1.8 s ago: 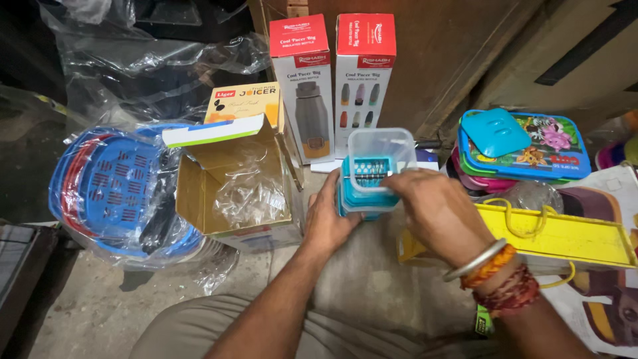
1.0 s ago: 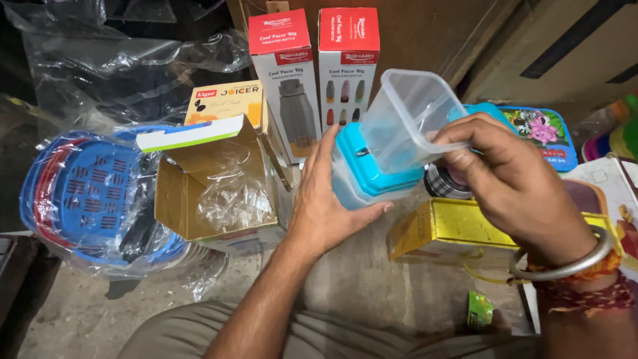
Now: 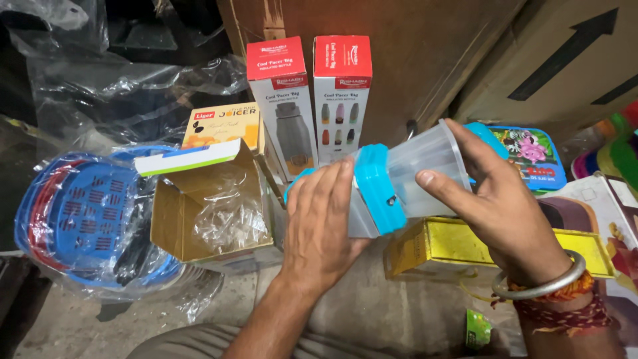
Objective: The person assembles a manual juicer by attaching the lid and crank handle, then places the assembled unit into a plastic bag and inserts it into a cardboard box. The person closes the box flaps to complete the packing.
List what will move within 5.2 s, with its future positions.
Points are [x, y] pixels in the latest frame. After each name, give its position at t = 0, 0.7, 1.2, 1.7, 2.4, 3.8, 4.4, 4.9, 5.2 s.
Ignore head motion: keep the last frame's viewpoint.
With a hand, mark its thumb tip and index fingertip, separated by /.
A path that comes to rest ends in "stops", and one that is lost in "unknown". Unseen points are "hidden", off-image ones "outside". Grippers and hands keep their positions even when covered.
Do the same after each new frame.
clear juicer hopper with teal collar and crank: [414, 179] [446, 179] [466, 174] [460, 180] [447, 182] [437, 182] [434, 186] [430, 191] [430, 192]
clear juicer container with teal base: [339, 201] [356, 200] [366, 192] [360, 195] [361, 200] [354, 198] [353, 203] stops
left hand: [373, 232]/[346, 162] [374, 241]/[364, 170] [375, 234]/[362, 158] [374, 236]/[360, 160] [383, 244]/[381, 168] [383, 245]/[355, 152] [384, 252]/[359, 158] [394, 263]/[356, 157] [393, 266]/[354, 161]
right hand: [426, 178]/[441, 130] [461, 174]/[451, 140] [491, 168]/[477, 137] [489, 170]/[471, 148] [463, 169]/[455, 147] [449, 227]/[472, 118] [445, 232]/[455, 124] [442, 235]/[448, 127] [438, 240]/[438, 135]

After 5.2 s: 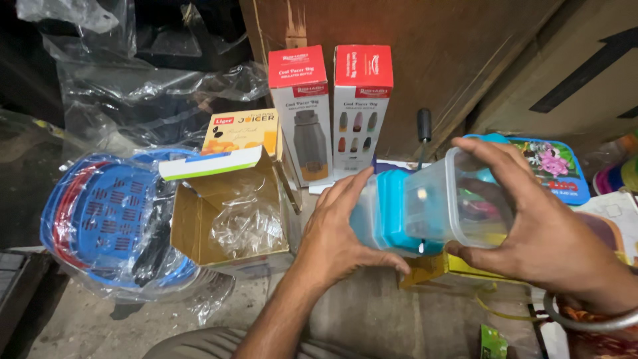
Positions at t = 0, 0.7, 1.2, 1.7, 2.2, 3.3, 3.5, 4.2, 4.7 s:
clear juicer hopper with teal collar and crank: [446, 202] [428, 217] [427, 218] [441, 204] [457, 185] [491, 176] [486, 177] [470, 179] [461, 188]
clear juicer container with teal base: [364, 212] [355, 227] [360, 240] [368, 232] [366, 212] [369, 200] [367, 202] [363, 199] [359, 202]
left hand: [405, 276]/[368, 168] [360, 186]/[352, 194] [357, 184]/[376, 198] [352, 196]/[359, 194] [341, 188]/[354, 178] [327, 179]/[350, 168] [328, 181]/[347, 171] [318, 175]/[344, 169] [309, 181]/[332, 168]
right hand: [452, 252]/[456, 145] [445, 271]/[431, 162] [443, 270]/[427, 165] [443, 222]/[465, 139] [469, 201]/[494, 124] [536, 165]/[522, 120] [533, 170]/[516, 122] [508, 179]/[505, 127] [484, 198]/[488, 131]

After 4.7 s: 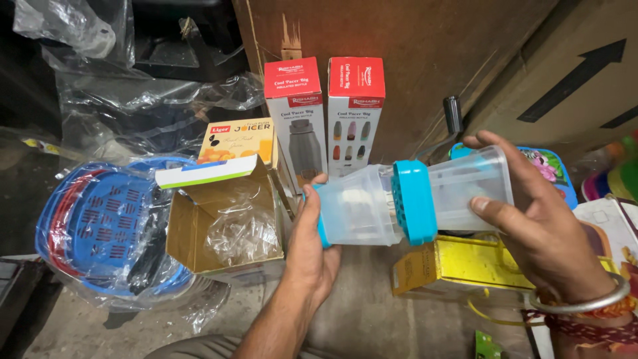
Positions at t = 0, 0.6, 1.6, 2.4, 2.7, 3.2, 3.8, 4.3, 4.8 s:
clear juicer hopper with teal collar and crank: [454, 194] [462, 194] [453, 198] [445, 193] [437, 194] [442, 191] [440, 194] [454, 184] [417, 209]
clear juicer container with teal base: [354, 208] [359, 207] [361, 199] [360, 195] [351, 198] [347, 194] [343, 189] [359, 193] [334, 182]
left hand: [305, 188]/[327, 176] [305, 185]/[327, 173] [345, 201]/[324, 160] [339, 219]/[319, 152] [332, 186]/[328, 167] [321, 190]/[318, 167] [314, 187]/[309, 161] [339, 197]/[339, 171] [324, 192]/[336, 175]
right hand: [476, 205]/[478, 139] [494, 206]/[488, 141] [484, 181]/[470, 162] [467, 181]/[468, 154] [462, 185]/[470, 153] [464, 186]/[472, 148] [461, 193]/[473, 149] [474, 189]/[493, 145] [429, 215]/[460, 183]

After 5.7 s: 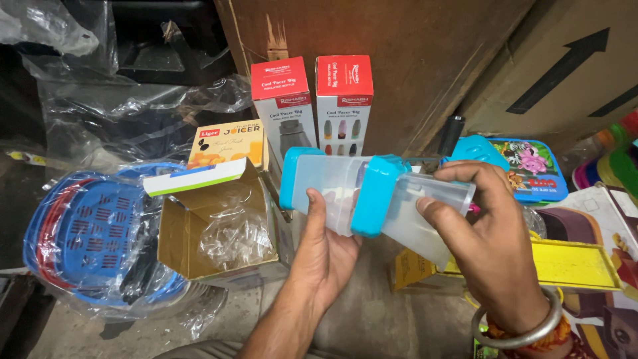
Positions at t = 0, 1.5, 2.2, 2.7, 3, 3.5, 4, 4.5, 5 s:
clear juicer hopper with teal collar and crank: [411, 207] [402, 211] [409, 213] [415, 214] [408, 216] [411, 212] [413, 211] [421, 203] [395, 212]
left hand: [307, 188]/[329, 165] [302, 192]/[342, 174] [305, 191]/[347, 177] [338, 195]/[356, 186] [343, 199]/[355, 188] [328, 195]/[336, 181] [325, 192]/[348, 179] [314, 185]/[344, 176] [310, 180]/[351, 180]
right hand: [427, 204]/[438, 182] [419, 208]/[420, 189] [429, 204]/[426, 189] [434, 201]/[432, 188] [425, 202]/[425, 188] [430, 199]/[429, 186] [433, 199]/[430, 186] [429, 207]/[445, 174] [400, 250]/[402, 211]

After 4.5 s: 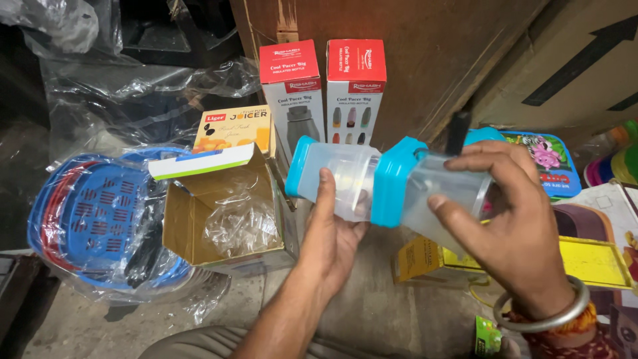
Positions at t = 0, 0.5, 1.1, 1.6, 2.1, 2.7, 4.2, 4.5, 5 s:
clear juicer hopper with teal collar and crank: [429, 194] [401, 203] [399, 200] [402, 202] [396, 205] [394, 205] [393, 208] [385, 213] [426, 202]
clear juicer container with teal base: [332, 177] [331, 174] [330, 177] [331, 178] [330, 180] [330, 181] [331, 178] [331, 177] [350, 172]
left hand: [320, 174]/[350, 166] [315, 168]/[356, 170] [333, 171]/[363, 179] [339, 172]/[368, 181] [335, 173]/[366, 183] [335, 172]/[368, 180] [311, 169]/[364, 174] [299, 172]/[361, 166] [347, 179]/[332, 166]
right hand: [436, 199]/[454, 166] [404, 241]/[409, 202] [396, 243]/[400, 206] [405, 239]/[410, 198] [399, 242]/[402, 204] [397, 241]/[401, 205] [398, 244]/[402, 211] [379, 251]/[384, 219] [427, 220]/[442, 188]

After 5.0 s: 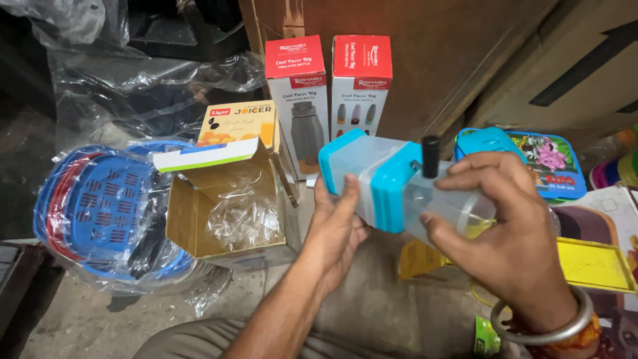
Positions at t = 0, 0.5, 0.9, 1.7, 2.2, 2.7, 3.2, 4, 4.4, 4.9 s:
clear juicer hopper with teal collar and crank: [429, 201] [424, 210] [408, 219] [416, 201] [400, 180] [425, 197] [452, 172] [457, 150] [456, 150] [454, 156]
clear juicer container with teal base: [353, 170] [346, 176] [343, 173] [339, 186] [329, 188] [351, 176] [378, 223] [399, 228] [401, 230] [400, 233]
left hand: [350, 176]/[335, 163] [360, 184]/[328, 178] [322, 164]/[348, 164] [335, 177]/[351, 181] [315, 175]/[348, 169] [325, 174]/[379, 176] [360, 176]/[361, 161] [406, 213]/[374, 167] [403, 213]/[370, 176] [407, 202]/[363, 170]
right hand: [429, 219]/[445, 187] [425, 215]/[437, 188] [408, 232]/[413, 199] [417, 231]/[424, 179] [384, 230]/[449, 138] [371, 233]/[446, 147] [400, 221]/[429, 162] [446, 190]/[441, 153] [445, 195]/[439, 153] [439, 209]/[436, 156]

